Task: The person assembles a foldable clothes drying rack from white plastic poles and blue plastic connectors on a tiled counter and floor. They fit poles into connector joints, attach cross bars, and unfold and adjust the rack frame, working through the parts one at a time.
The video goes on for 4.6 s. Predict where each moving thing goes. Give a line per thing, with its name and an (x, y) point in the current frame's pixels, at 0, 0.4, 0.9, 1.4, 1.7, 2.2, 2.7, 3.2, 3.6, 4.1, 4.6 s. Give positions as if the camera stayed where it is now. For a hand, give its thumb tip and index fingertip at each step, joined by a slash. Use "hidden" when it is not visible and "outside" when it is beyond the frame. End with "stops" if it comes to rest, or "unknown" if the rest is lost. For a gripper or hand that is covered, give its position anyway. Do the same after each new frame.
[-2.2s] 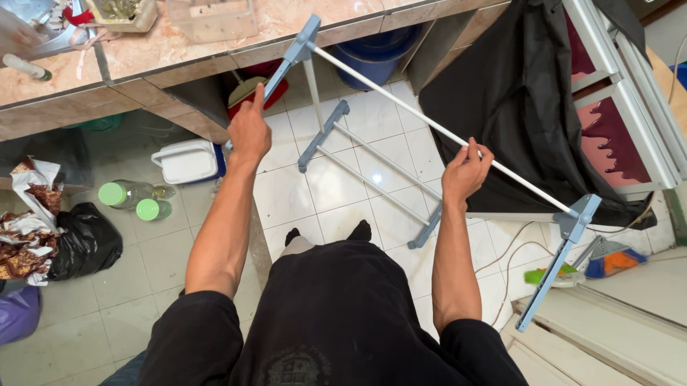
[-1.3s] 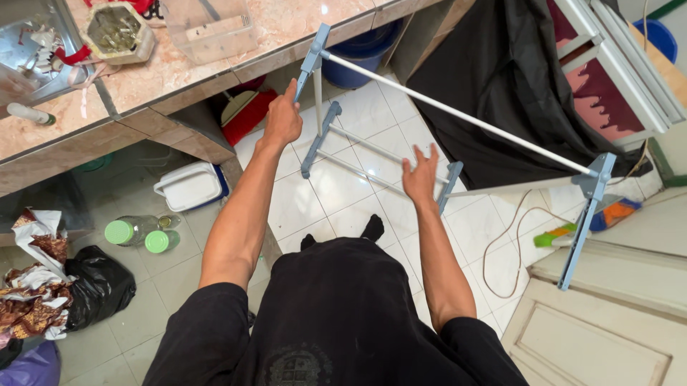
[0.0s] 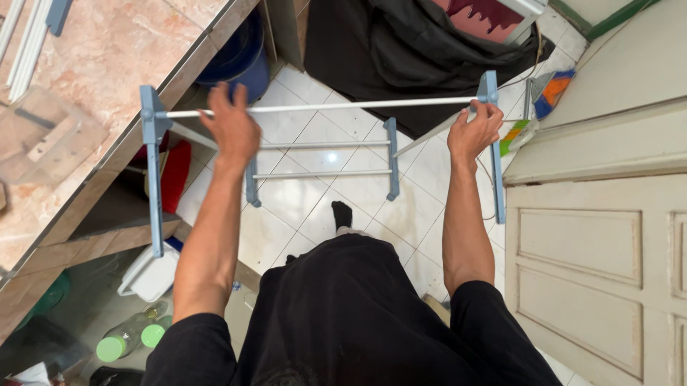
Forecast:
white and blue drying rack frame: (324, 106) (307, 113) (304, 115) (317, 132) (308, 134) (278, 133) (246, 116) (233, 130) (276, 135) (316, 140) (353, 150)
left hand: (243, 117)/(241, 86) (288, 110)/(287, 107) (262, 118)/(248, 85) (155, 149)/(118, 129) (149, 187)/(112, 165) (137, 238)/(85, 231) (139, 252)/(84, 258) (181, 228)/(163, 233) (252, 228)/(255, 235) (321, 245)/(325, 251) (382, 251)/(385, 256)
right hand: (463, 113)/(471, 103) (481, 97)/(498, 69) (481, 92)/(497, 63) (478, 96)/(489, 67) (459, 79)/(469, 50) (393, 36)/(394, 8) (326, 26)/outside (265, 216)/(261, 215) (292, 248)/(295, 223) (356, 254)/(359, 240) (426, 261)/(428, 248)

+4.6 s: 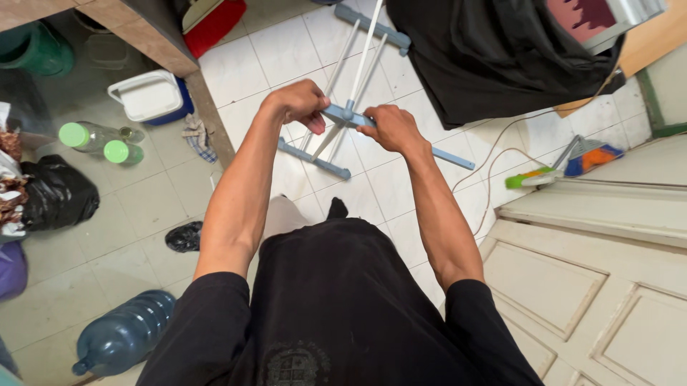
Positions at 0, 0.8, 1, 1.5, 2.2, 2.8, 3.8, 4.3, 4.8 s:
white and blue drying rack frame: (366, 48) (358, 40) (379, 32) (386, 33) outside stops
left hand: (327, 99)/(327, 112) (326, 105)/(326, 119) (336, 82)/(335, 98) (342, 77)/(339, 88) (256, 26)/(265, 27) outside outside outside outside
right hand: (359, 131)/(368, 126) (360, 132)/(369, 121) (362, 111)/(371, 100) (356, 102)/(370, 77) (289, 19)/(292, 8) (244, 3)/(249, 3) outside outside outside

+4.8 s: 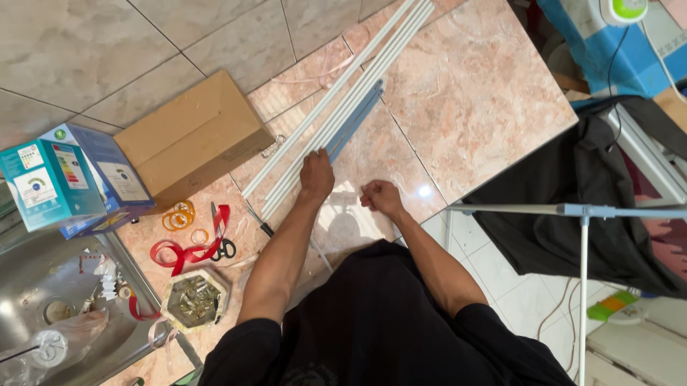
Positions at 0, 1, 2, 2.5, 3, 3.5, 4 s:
white and blue drying rack frame: (583, 311) (583, 311) (583, 311) outside outside outside outside
blue plastic rack arm: (352, 125) (416, 236) (504, 354) (503, 346) (500, 342) (505, 358) (357, 340)
left hand: (328, 168)/(322, 151) (381, 255)/(381, 247) (479, 344)/(475, 337) (495, 343)/(503, 335) (489, 339)/(500, 333) (490, 362)/(495, 351) (343, 356)/(346, 333)
right hand: (363, 187)/(364, 193) (434, 227)/(436, 219) (557, 378)/(575, 382) (521, 354)/(550, 340) (535, 359)/(555, 346) (513, 349)/(520, 336) (393, 307)/(387, 289)

